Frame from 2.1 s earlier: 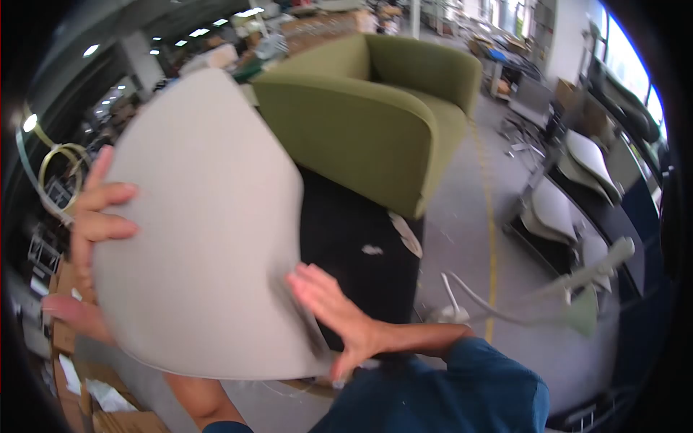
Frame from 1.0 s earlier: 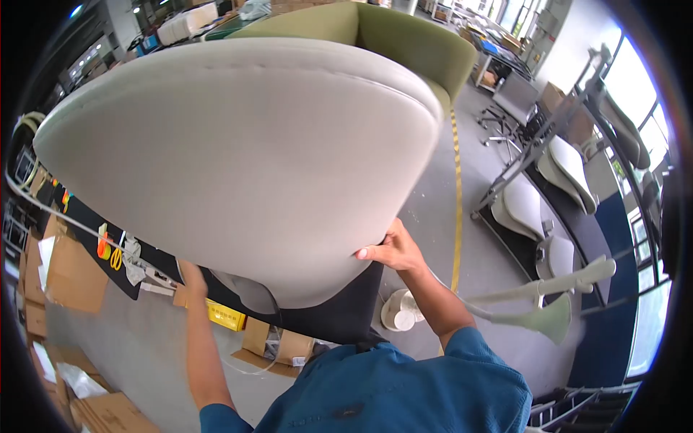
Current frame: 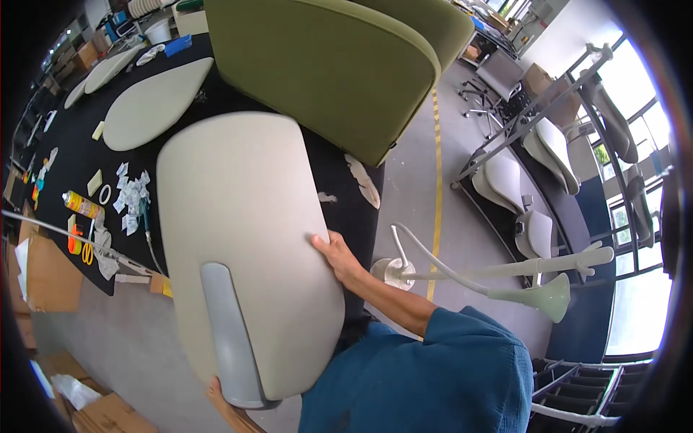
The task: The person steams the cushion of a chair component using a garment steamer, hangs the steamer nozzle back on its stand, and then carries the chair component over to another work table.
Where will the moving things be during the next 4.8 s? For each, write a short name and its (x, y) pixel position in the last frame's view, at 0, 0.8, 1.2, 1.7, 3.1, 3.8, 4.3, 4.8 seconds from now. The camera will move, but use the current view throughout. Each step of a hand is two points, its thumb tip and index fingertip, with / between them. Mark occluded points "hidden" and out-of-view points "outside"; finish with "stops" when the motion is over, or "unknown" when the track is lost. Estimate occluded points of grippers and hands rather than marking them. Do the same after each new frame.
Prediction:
beige chair backrest with silver bracket: (247, 249) (278, 261) (296, 259) (294, 260) (252, 278) (248, 284) stops
pale green steamer nozzle: (544, 297) (544, 297) (544, 297) (556, 301) (241, 247) (241, 266) (264, 249) (261, 242)
left hand: (212, 377)/(215, 366) (240, 366)/(229, 356) (229, 358)/(234, 353) (226, 360)/(235, 358) (235, 362)/(232, 355) stops
right hand: (311, 235)/(305, 238) (348, 262)/(347, 248) (442, 307)/(446, 301) (504, 298)/(505, 292) (300, 222)/(290, 205) (299, 232)/(290, 220) (327, 219)/(317, 205) (328, 220)/(315, 203)

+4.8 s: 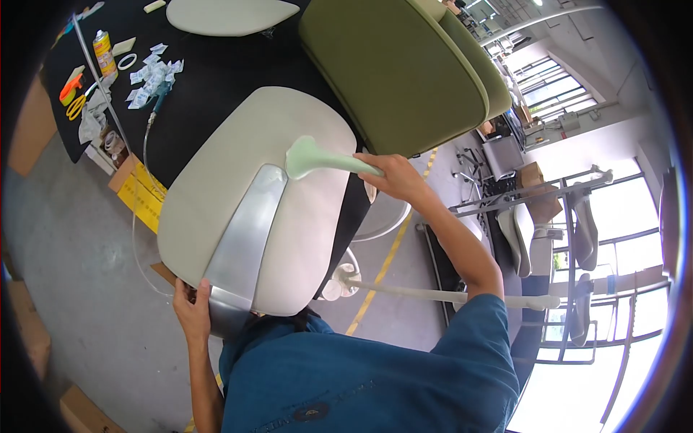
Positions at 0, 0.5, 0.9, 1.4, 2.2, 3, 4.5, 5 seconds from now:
pale green steamer nozzle: (317, 159) (316, 160) (298, 173) (277, 179) (292, 145) (318, 166) (295, 140) (302, 146)
right hand: (365, 178)/(359, 160) (365, 178)/(357, 159) (350, 184)/(343, 169) (332, 186)/(323, 175) (339, 168)/(334, 148) (366, 192)/(360, 170) (340, 168)/(333, 146) (351, 171)/(344, 150)

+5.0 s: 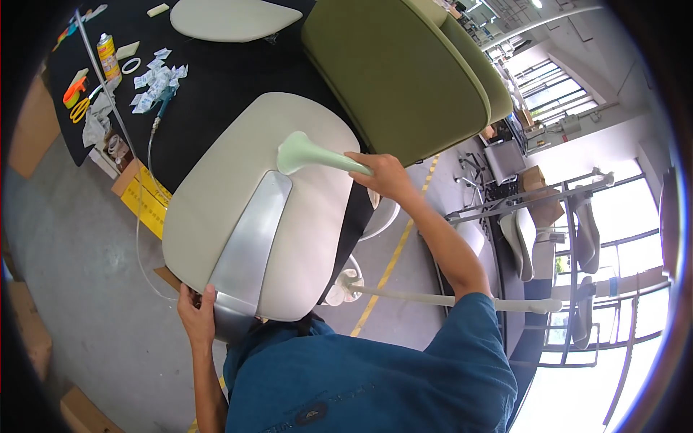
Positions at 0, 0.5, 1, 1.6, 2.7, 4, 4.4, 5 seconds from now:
beige chair backrest with silver bracket: (262, 206) (264, 206) (263, 206) (263, 206) (276, 210) (303, 219) (302, 218) (298, 213)
pale green steamer nozzle: (307, 154) (320, 163) (319, 207) (296, 152) (358, 195) (503, 330) (498, 329) (487, 328)
right hand: (355, 177)/(349, 157) (369, 182)/(362, 163) (374, 209)/(363, 192) (341, 172)/(334, 152) (387, 244)/(397, 216) (464, 317)/(466, 320) (460, 311)/(461, 316) (413, 306)/(410, 307)

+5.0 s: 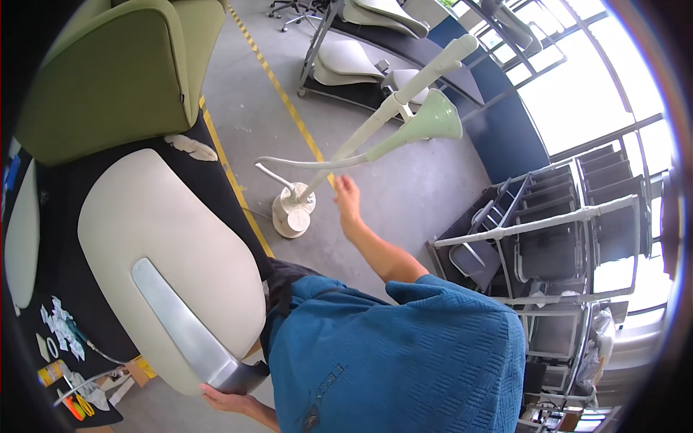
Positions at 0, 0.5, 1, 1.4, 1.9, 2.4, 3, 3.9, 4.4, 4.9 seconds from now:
beige chair backrest with silver bracket: (171, 265) (166, 267) (152, 267) (145, 290) hidden hidden hidden hidden hidden hidden
left hand: (198, 386)/(209, 380) (194, 387)/(203, 378) (197, 385)/(206, 375) (225, 395)/(227, 386) outside unknown
right hand: (335, 179)/(336, 179) (231, 212)/(232, 198) (168, 177)/(178, 190) (159, 187)/(161, 208) unknown

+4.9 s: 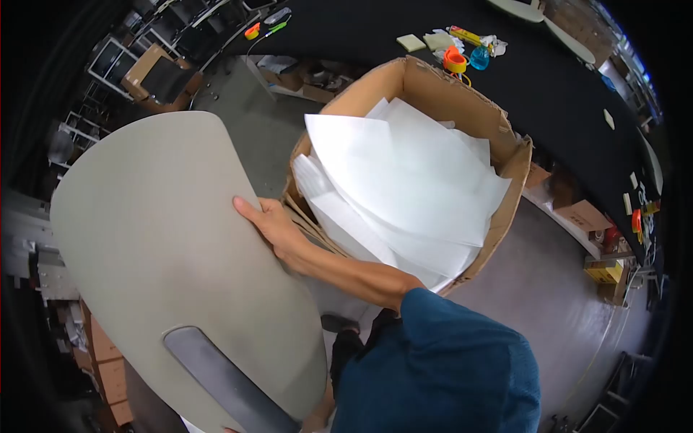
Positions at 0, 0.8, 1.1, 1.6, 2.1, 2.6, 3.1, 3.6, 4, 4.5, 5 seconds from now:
beige chair backrest with silver bracket: (189, 276) (204, 106) (241, 66) (288, 16) outside outside outside outside outside outside outside
left hand: (223, 420)/(232, 415) (149, 188)/(154, 195) (173, 117)/(177, 122) (231, 42)/(234, 46) (287, 8)/(288, 11) outside outside outside outside outside outside/(328, 4)
right hand: (235, 197)/(229, 216) (258, 75)/(257, 86) (292, 50)/(293, 60) (335, 10)/(337, 17) outside outside outside outside outside outside (377, 1)/(378, 2)

